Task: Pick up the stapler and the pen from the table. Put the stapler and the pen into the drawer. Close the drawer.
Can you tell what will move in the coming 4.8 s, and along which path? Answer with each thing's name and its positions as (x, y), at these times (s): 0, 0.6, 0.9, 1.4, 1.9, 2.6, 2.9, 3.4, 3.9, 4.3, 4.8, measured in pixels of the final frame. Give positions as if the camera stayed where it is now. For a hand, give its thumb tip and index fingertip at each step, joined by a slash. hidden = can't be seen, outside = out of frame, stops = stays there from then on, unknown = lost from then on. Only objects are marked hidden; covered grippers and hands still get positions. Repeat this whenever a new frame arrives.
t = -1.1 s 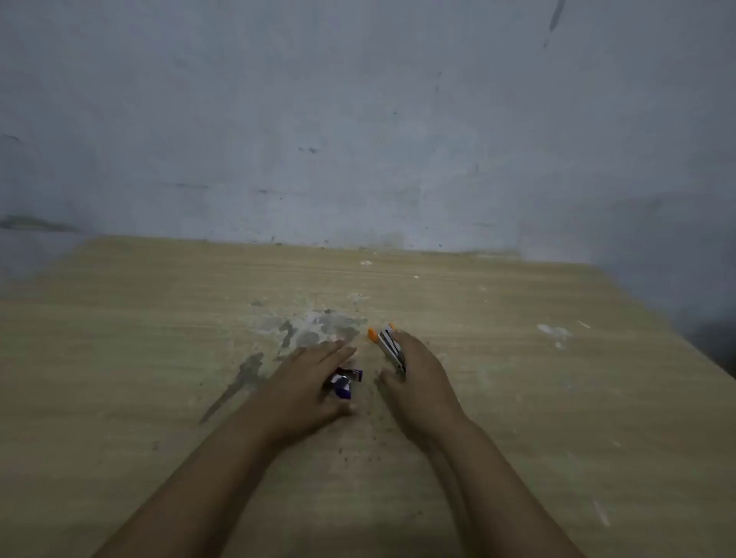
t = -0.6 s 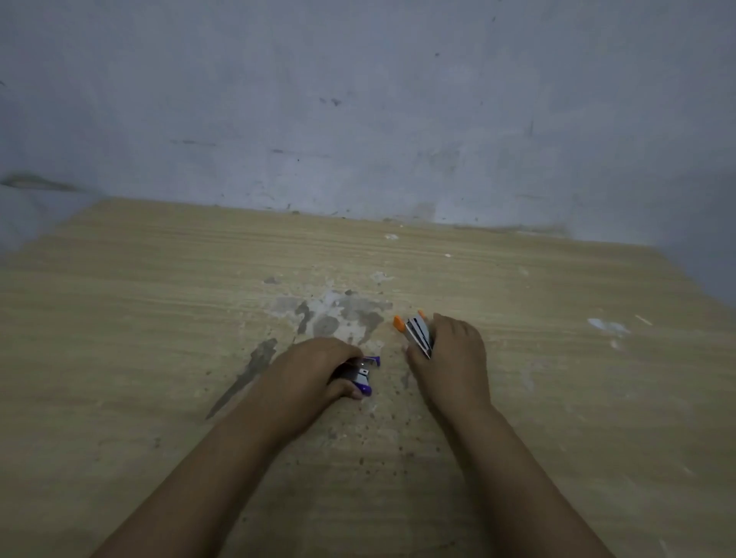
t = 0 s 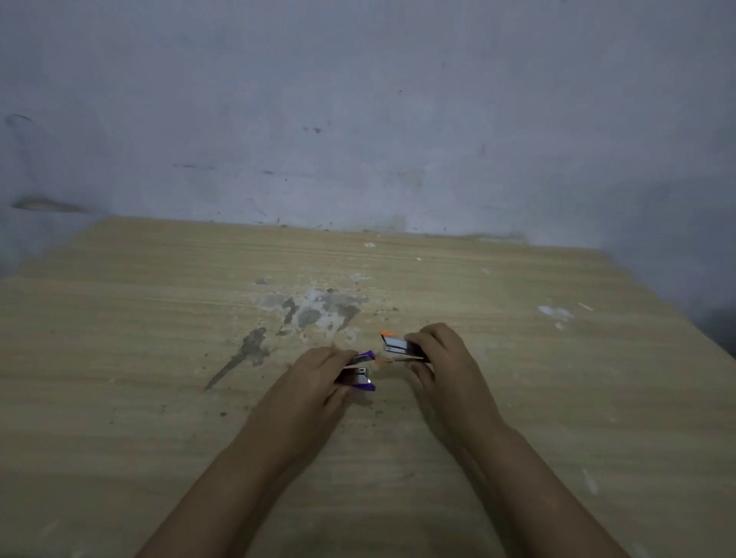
purple stapler: (355, 373) (623, 551) outside outside outside outside outside outside hidden hidden hidden
orange stapler: (403, 347) (709, 548) outside outside outside outside outside outside outside hidden hidden
white desk drawer: hidden outside outside outside outside outside outside outside outside outside (627, 519)
left hand: (350, 382)/(362, 348) outside/(624, 501) outside outside outside outside outside outside outside outside outside
right hand: (415, 365)/(402, 344) (686, 557)/(673, 516) outside outside outside outside outside outside outside outside (672, 548)/(658, 512)

